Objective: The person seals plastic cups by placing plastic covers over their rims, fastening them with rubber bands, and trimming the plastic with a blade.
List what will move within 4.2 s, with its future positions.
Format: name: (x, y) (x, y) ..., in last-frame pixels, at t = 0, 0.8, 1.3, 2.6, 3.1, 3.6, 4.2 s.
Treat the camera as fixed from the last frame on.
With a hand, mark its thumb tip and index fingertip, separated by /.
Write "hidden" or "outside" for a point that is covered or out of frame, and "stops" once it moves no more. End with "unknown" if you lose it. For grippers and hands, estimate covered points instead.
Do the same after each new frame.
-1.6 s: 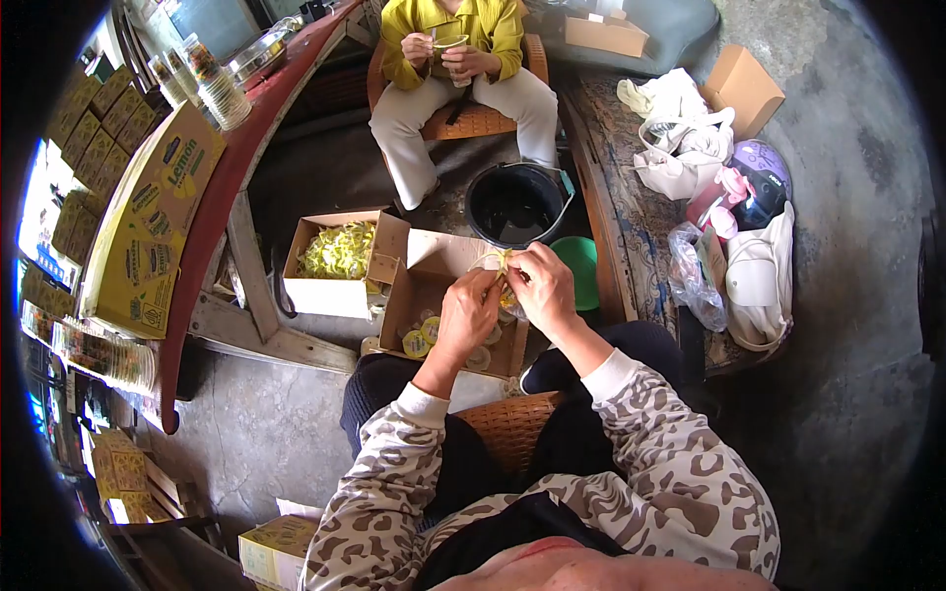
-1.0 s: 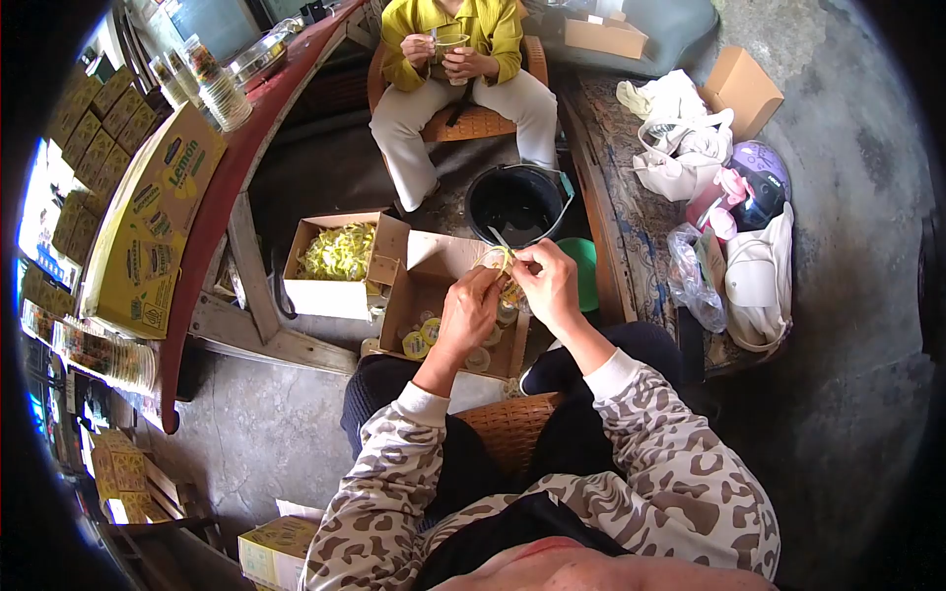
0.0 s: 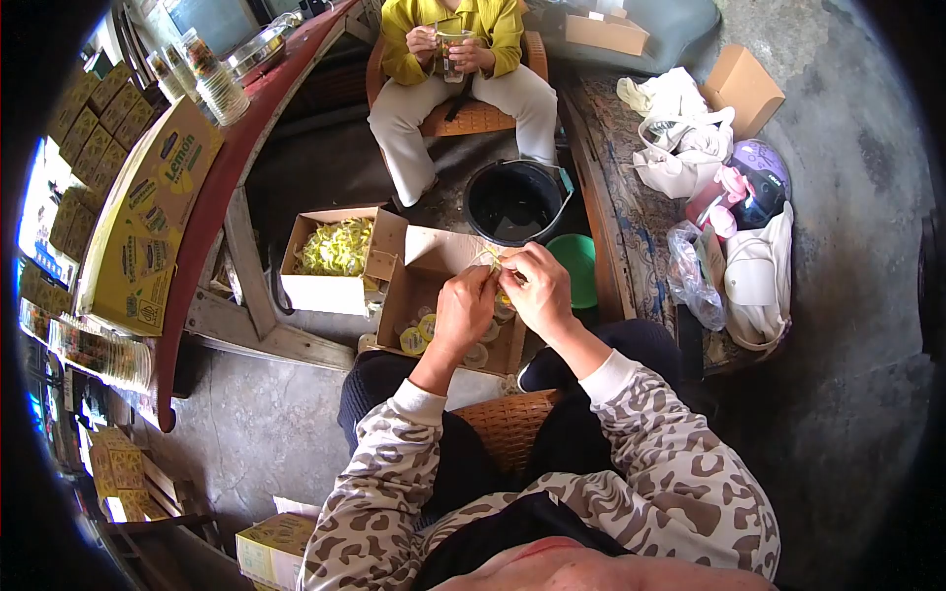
clear printed plastic cup: (489, 267) (487, 271) (489, 272) (493, 266) (493, 267) (482, 263) (462, 263)
flat metal blade: (497, 259) (497, 263) (487, 252) (500, 259) (502, 259) (490, 247) (506, 226)
left hand: (492, 277)/(490, 275) (490, 282)/(487, 281) (492, 282)/(490, 284) (493, 281)/(491, 281) (494, 278)/(494, 274) (488, 280)/(490, 269) (473, 286)/(475, 273)
right hand: (507, 271)/(510, 265) (505, 271)/(509, 266) (504, 275)/(506, 267) (507, 270)/(511, 266) (508, 265)/(514, 262) (507, 269)/(511, 260) (524, 248)/(527, 246)

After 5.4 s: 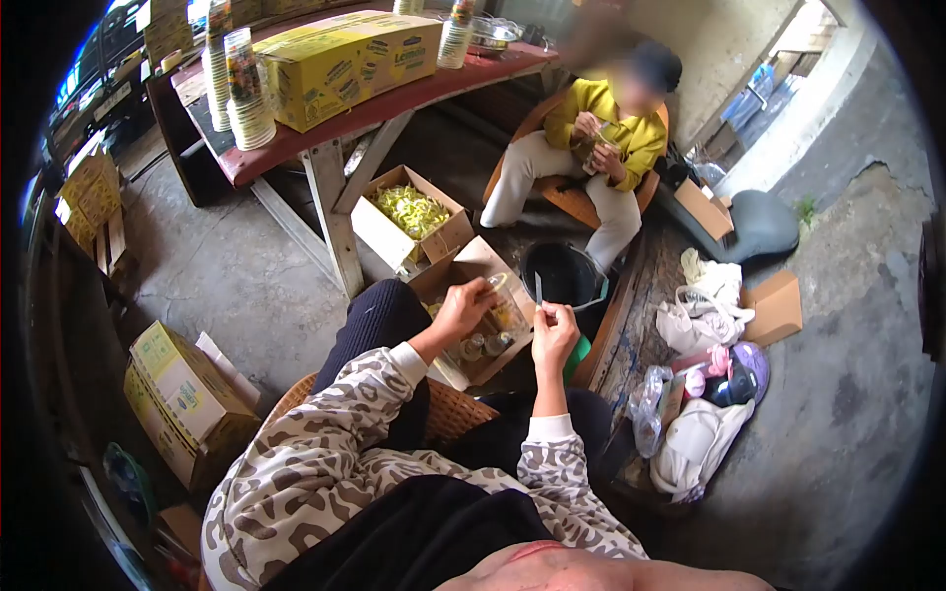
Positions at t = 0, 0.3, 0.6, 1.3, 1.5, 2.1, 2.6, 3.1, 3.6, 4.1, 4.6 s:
clear printed plastic cup: (494, 291) (505, 300) (499, 295) (517, 305) (499, 272) (408, 166) (249, 65) (227, 24) (236, 53) stops
flat metal blade: (538, 291) (533, 302) (534, 300) (541, 300) (548, 300) (555, 296) (561, 297) (559, 300) (553, 300) (558, 304) (562, 309)
left hand: (498, 298)/(490, 292) (491, 295)/(489, 294) (497, 303)/(498, 295) (504, 322)/(514, 313) (489, 292)/(493, 284) (344, 156)/(360, 124) (240, 86)/(218, 48) (247, 45)/(228, 51) (241, 89)/(220, 95) (231, 84)/(205, 86) (503, 209)/(510, 189)
right hand: (539, 308)/(544, 307) (535, 320)/(539, 318) (537, 318)/(540, 316) (541, 316)/(544, 315) (548, 318)/(552, 316) (555, 315)/(559, 313) (561, 314)/(565, 315) (561, 317)/(565, 316) (555, 317)/(559, 316) (559, 321)/(562, 321) (560, 323)/(563, 324)

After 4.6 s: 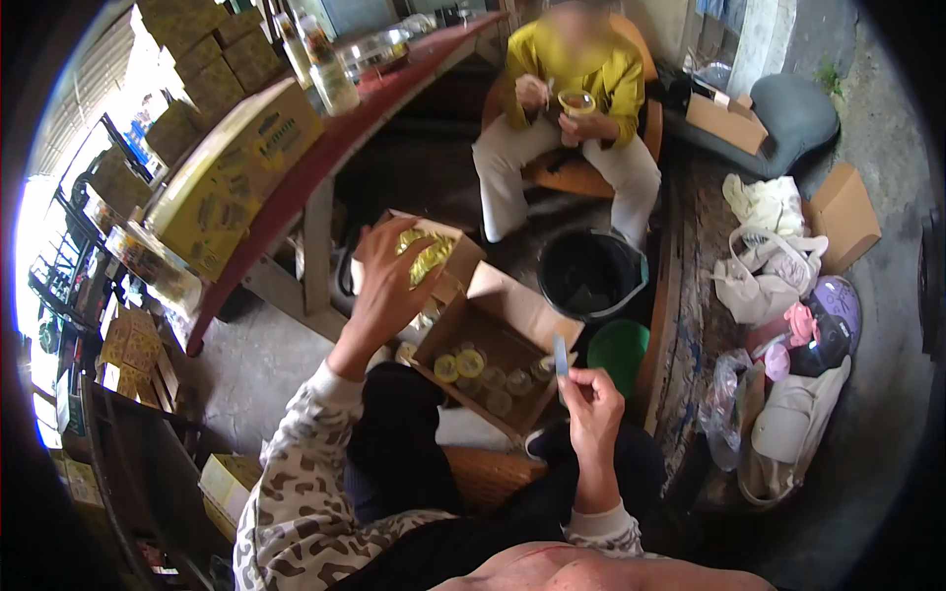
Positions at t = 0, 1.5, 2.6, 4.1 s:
flat metal blade: (562, 359) (592, 356) (607, 299) (548, 324)
plastic cup with yellow lemon lid: hidden (516, 380) (516, 314) (469, 298)
left hand: (433, 269)/(430, 241) (516, 372)/(512, 359) (478, 310)/(488, 302) (491, 336)/(492, 306)
right hand: (563, 379)/(568, 378) (592, 369)/(598, 365) (609, 309)/(612, 305) (544, 343)/(543, 334)

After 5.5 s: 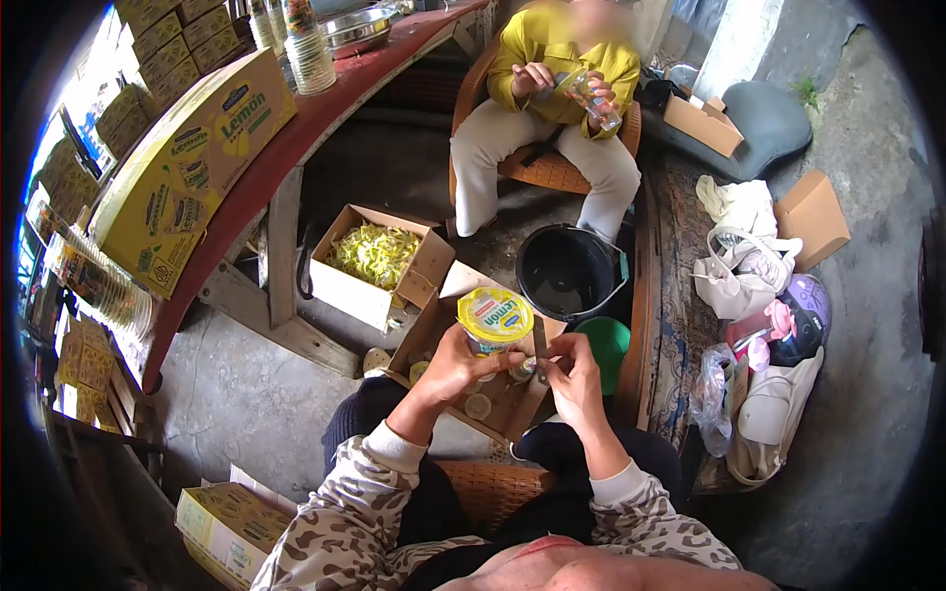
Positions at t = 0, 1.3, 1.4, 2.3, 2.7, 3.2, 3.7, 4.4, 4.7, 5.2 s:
flat metal blade: (540, 346) (544, 347) (544, 348) (545, 349) (560, 338) (552, 346) (546, 350) (556, 346) (547, 353) (538, 358)
plastic cup with yellow lemon lid: (495, 322) (524, 354) (524, 354) (525, 354) (514, 343) (520, 351) (522, 354) (520, 358) (521, 360) (525, 366)
left hand: (516, 362)/(511, 325) (538, 375)/(530, 341) (538, 375)/(530, 341) (545, 374)/(533, 338) (540, 365)/(522, 327) (544, 378)/(530, 337) (542, 387)/(532, 341) (538, 393)/(536, 345) (538, 393)/(536, 349) (538, 402)/(537, 355)
right hand: (542, 360)/(547, 347) (563, 364)/(551, 349) (562, 365)/(552, 350) (565, 364)/(555, 351) (593, 351)/(580, 342) (585, 360)/(569, 344) (579, 361)/(565, 346) (588, 355)/(575, 342) (577, 358)/(566, 348) (568, 367)/(556, 356)

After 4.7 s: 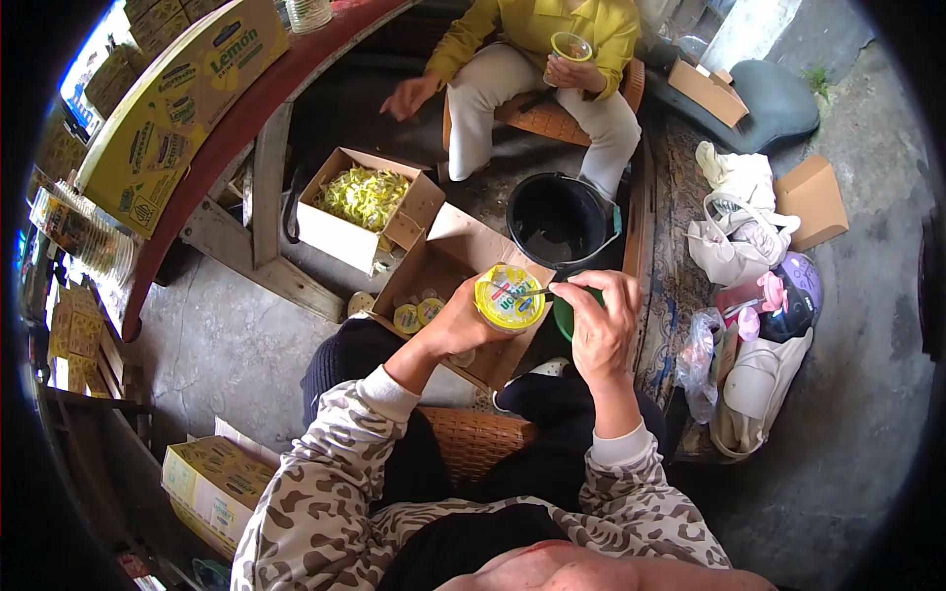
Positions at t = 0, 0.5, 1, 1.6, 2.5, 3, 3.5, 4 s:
flat metal blade: (537, 291) (527, 295) (532, 294) (532, 295) (510, 286) (503, 284) (504, 291) (567, 271)
plastic cup with yellow lemon lid: (508, 298) (512, 305) (514, 304) (514, 305) (496, 275) (502, 281) (501, 278) (496, 274)
left hand: (525, 335)/(525, 288) (524, 344)/(525, 295) (521, 346)/(528, 294) (522, 344)/(529, 294) (520, 293)/(494, 257) stops
right hand: (568, 298)/(556, 287) (558, 308)/(546, 294) (567, 306)/(557, 293) (564, 303)/(556, 293) (537, 312)/(530, 293) (527, 312)/(518, 285) (526, 314)/(520, 288) (595, 290)/(589, 277)

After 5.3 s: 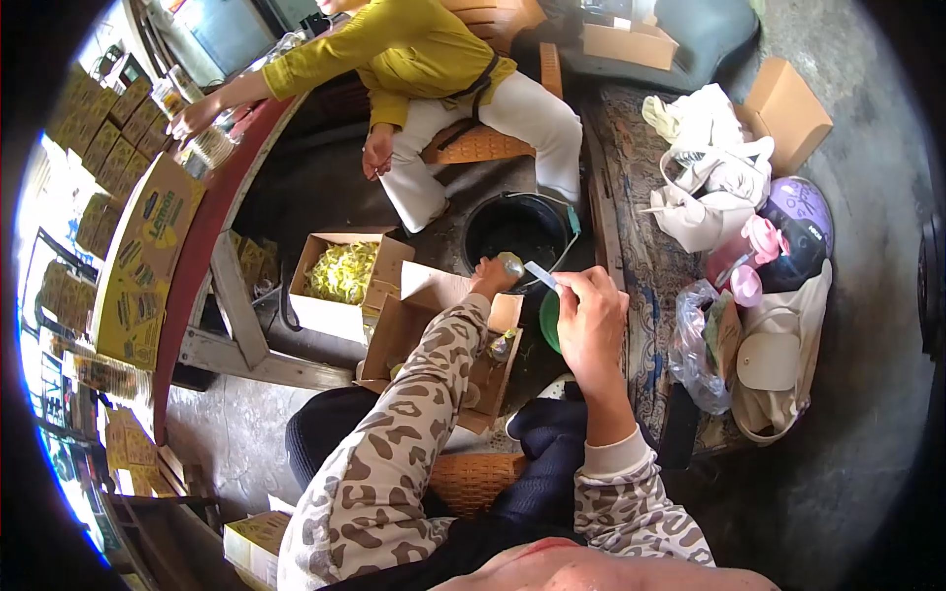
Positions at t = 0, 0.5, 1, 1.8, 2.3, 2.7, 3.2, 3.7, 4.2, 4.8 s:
flat metal blade: (542, 276) (529, 282) (531, 279) (537, 278) (599, 278) (654, 283) hidden hidden hidden hidden
plastic cup with yellow lemon lid: (507, 267) (500, 268) (501, 267) (449, 333) (456, 358) (411, 347) (410, 337) (406, 331) (435, 347) (441, 368)
left hand: (519, 276)/(494, 259) (504, 285)/(487, 258) (504, 286)/(485, 260) (456, 361)/(456, 316) (467, 398)/(461, 340) (430, 379)/(425, 338) (427, 367)/(415, 326) (422, 360)/(401, 321) (445, 370)/(436, 331) (462, 401)/(462, 357)
right hand: (562, 289)/(558, 278) (548, 292)/(545, 283) (551, 287)/(546, 280) (558, 285)/(553, 277) (614, 283)/(612, 274) (655, 283)/(654, 271) (675, 288)/(675, 286) (630, 265)/(637, 253) (436, 342)/(428, 316) (436, 351)/(435, 344)

